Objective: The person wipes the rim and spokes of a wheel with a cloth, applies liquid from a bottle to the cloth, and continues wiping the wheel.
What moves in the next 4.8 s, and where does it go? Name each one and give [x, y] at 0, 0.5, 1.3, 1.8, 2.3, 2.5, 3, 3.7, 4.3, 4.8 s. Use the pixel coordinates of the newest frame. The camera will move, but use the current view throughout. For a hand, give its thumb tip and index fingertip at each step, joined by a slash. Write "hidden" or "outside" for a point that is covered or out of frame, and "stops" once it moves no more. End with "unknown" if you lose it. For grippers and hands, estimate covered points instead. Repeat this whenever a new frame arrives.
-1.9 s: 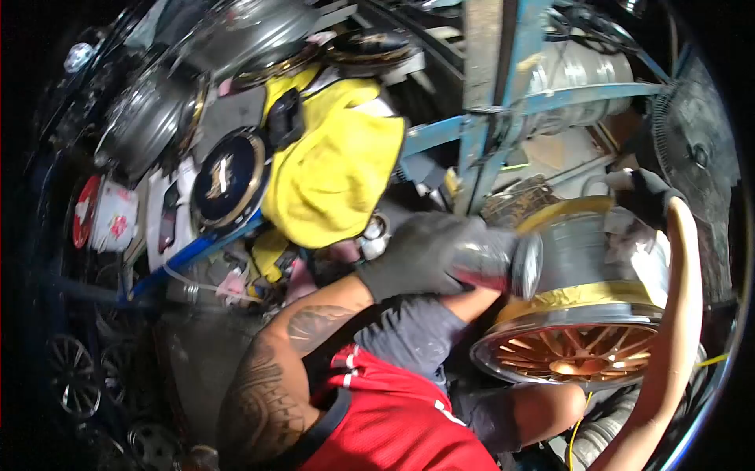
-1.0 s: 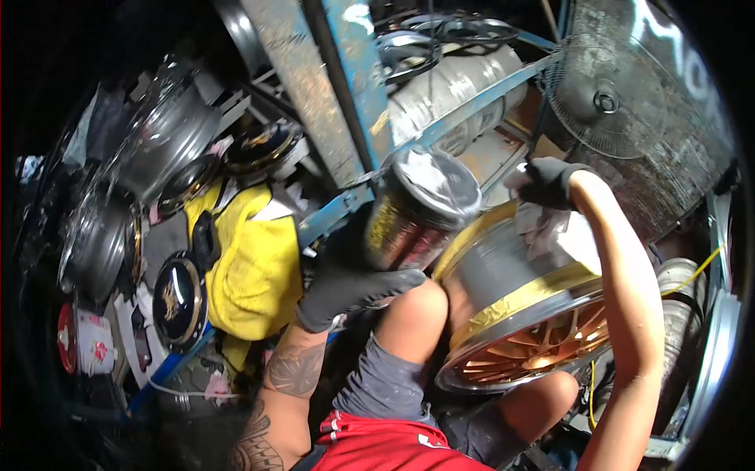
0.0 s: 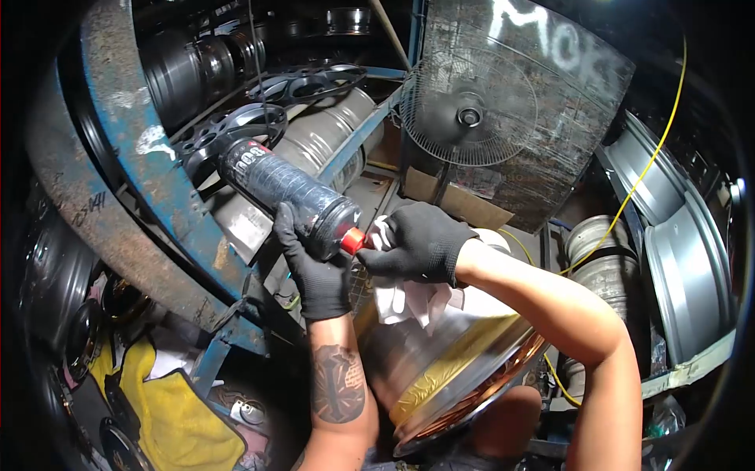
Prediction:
dark bottle with red nozzle: [291, 197] [270, 191] [281, 199] [278, 200] [309, 245] [297, 401] [267, 470] [273, 452] stops
white cloth: [407, 283] [393, 309] [403, 294] [404, 289] [415, 237] [418, 239] [418, 245] [450, 234] [569, 405] [482, 435]
copper-spoked wheel with silver rim: [448, 359] [448, 359] [448, 359] [448, 359] [448, 359] [448, 359] [448, 359] [448, 359] [449, 340] [441, 339]
left hand: [275, 216]/[295, 196] [261, 217]/[270, 207] [261, 215]/[276, 196] [258, 216]/[264, 200] [278, 281]/[297, 259] [281, 414]/[305, 396] [232, 464]/[242, 456] [328, 413]/[327, 400] [380, 271]/[381, 254] [362, 280]/[370, 268]
right hand: [363, 259]/[392, 252] [367, 291]/[364, 286] [388, 274]/[369, 279] [398, 267]/[373, 272] [405, 207]/[385, 213] [406, 205]/[388, 208] [409, 202]/[397, 205] [457, 227]/[444, 216] [582, 369]/[554, 352] [505, 415]/[478, 399]

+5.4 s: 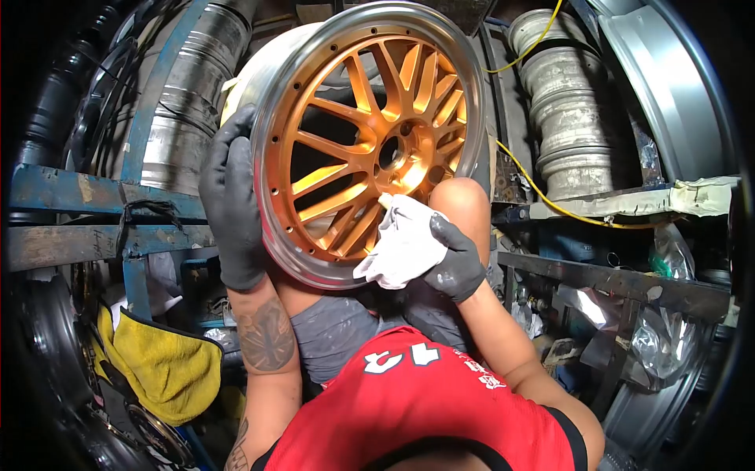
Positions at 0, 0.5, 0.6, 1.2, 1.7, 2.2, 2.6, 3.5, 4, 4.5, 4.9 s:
white cloth: [401, 243] [405, 232] [403, 229] [405, 237] [413, 240] [429, 209] [416, 73] [312, 91] [320, 102] [328, 98] [321, 129]
left hand: [239, 142]/[250, 111] [400, 257]/[377, 199] [402, 254]/[377, 196] [399, 257]/[392, 207] [399, 252]/[390, 205] [392, 287]/[389, 240] [246, 65]/[247, 66] [237, 76]/[237, 84] [237, 79]/[236, 85] [242, 75]/[242, 81] [246, 74]/[246, 80]
right hand: [437, 217]/[393, 202] [436, 220]/[394, 206] [431, 221]/[393, 206] [420, 242]/[392, 225] [427, 250]/[395, 232] [418, 224]/[408, 199] [413, 94]/[399, 72] [308, 97]/[296, 70] [324, 104]/[302, 78] [319, 127]/[311, 95] [318, 141]/[315, 107]

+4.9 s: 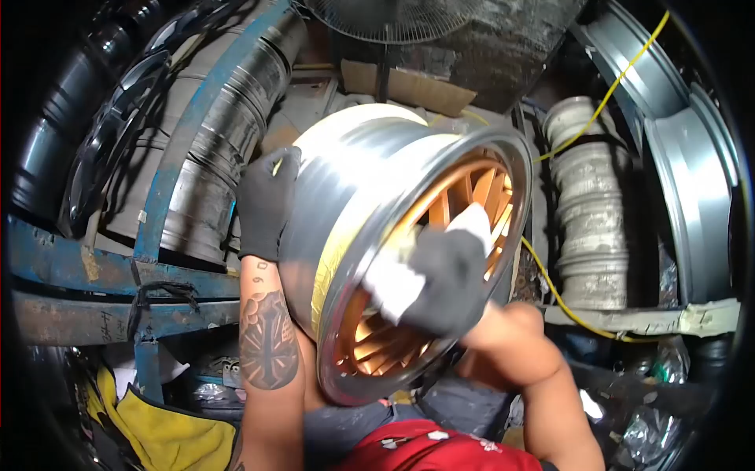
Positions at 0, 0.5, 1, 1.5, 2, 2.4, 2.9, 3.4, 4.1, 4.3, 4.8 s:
white cloth: [396, 280] [385, 284] [378, 294] [396, 263] [439, 195] [385, 290] [410, 261] [450, 203] [403, 268] [436, 225] [441, 215]
left hand: [295, 154]/[292, 158] [295, 150]/[293, 152] [295, 148]/[292, 150] [295, 148]/[290, 148] [292, 148]/[291, 149] [294, 149]/[291, 151] [295, 151]/[293, 160] [296, 151]/[293, 157] [295, 151]/[295, 153] [260, 161]/[270, 157] outside
right hand: [386, 286]/[396, 259] [390, 270]/[397, 245] [388, 277]/[392, 255] [384, 282]/[387, 256] [410, 236]/[419, 214] [389, 270]/[403, 241] [399, 272]/[397, 245] [420, 232]/[422, 208] [406, 271]/[412, 251] [413, 231]/[419, 213] [416, 220]/[421, 207]

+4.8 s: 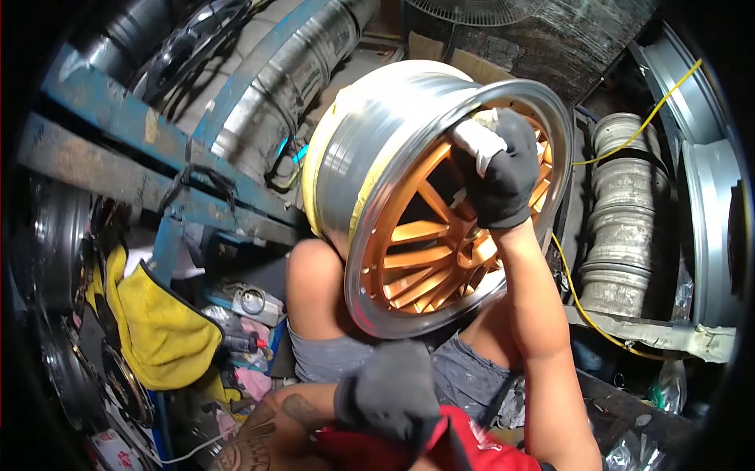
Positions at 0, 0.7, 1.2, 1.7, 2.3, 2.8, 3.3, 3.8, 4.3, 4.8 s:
white cloth: [479, 141] [479, 144] [486, 150] [494, 165] [472, 138] [448, 177] [408, 238] [495, 162] [499, 161] [430, 176]
left hand: [422, 425]/[414, 414] [436, 460]/[426, 444] [387, 448]/[375, 425] [364, 85]/[357, 96] [353, 88]/[350, 101] [357, 91]/[354, 102] [354, 91]/[351, 97] stops
right hand: [457, 144]/[463, 128] [452, 151]/[456, 137] [453, 159]/[469, 140] [466, 173]/[474, 155] [439, 162]/[443, 136] [446, 177]/[453, 156] [422, 227]/[419, 214] [508, 149]/[486, 143] [505, 161]/[498, 143] [428, 187]/[432, 149]

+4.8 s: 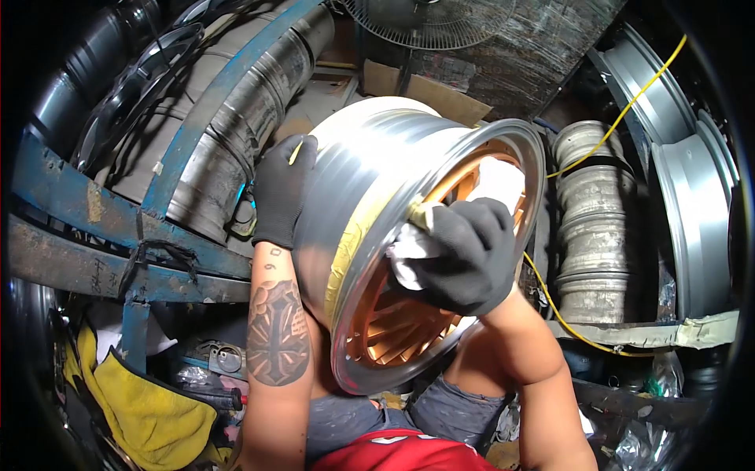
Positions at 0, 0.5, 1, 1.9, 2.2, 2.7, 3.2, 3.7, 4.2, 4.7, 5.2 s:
dark bottle with red nozzle: [205, 386] [205, 386] [205, 386] hidden hidden hidden hidden [239, 427] [211, 401] [167, 420] [162, 441]
white cloth: [415, 247] [442, 226] [251, 53] [262, 156] [215, 244] [248, 370] [241, 438] [265, 430] [293, 439] [311, 437] [317, 439]
copper-spoked wheel with silver rim: [410, 241] [417, 240] [431, 241] [431, 241] [430, 255] [413, 234] stops
left hand: [311, 139]/[309, 145] [316, 139]/[307, 139] [322, 148]/[317, 142] [262, 153]/[260, 148] [258, 206]/[260, 190] [252, 364]/[253, 359] [210, 385]/[203, 384] [238, 416]/[227, 410] [252, 409]/[222, 381] [147, 452]/[150, 371] outside/[126, 385]
right hand: [411, 255]/[419, 220] [418, 245]/[437, 241] [207, 64]/[246, 67] [222, 115]/[244, 122] [196, 231]/[199, 211] [256, 367]/[223, 344] [235, 441]/[230, 432] [251, 424]/[246, 421] [287, 424]/[272, 427] [292, 438]/[291, 432] [305, 459]/[302, 440]

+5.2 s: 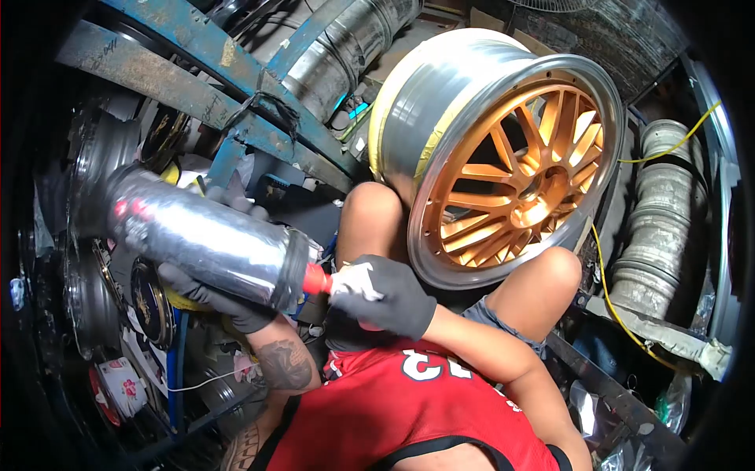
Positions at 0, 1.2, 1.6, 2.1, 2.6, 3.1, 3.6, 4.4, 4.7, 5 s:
dark bottle with red nozzle: [212, 241] [207, 234] [198, 313] [278, 301] [278, 277] [264, 281] stops
white cloth: [356, 285] [353, 297] [359, 280] [352, 283] [350, 279] [351, 280] [351, 271] [356, 268] [358, 261] [356, 251]
left hand: [157, 272]/[202, 188] [175, 264]/[197, 204] [181, 372]/[178, 254] [283, 300]/[266, 294] [292, 281]/[288, 271] [344, 284]/[332, 242] [354, 285]/[344, 243] [353, 271]/[354, 238] [335, 256]/[332, 221] [350, 270]/[338, 239]
right hand: [337, 301]/[342, 284] [363, 261]/[334, 269] [377, 241]/[344, 238] [371, 246]/[336, 252] [365, 248]/[334, 255] [367, 248]/[334, 252] [372, 248]/[336, 256] [378, 268]/[356, 274] [379, 243]/[344, 233] [368, 258]/[339, 258]

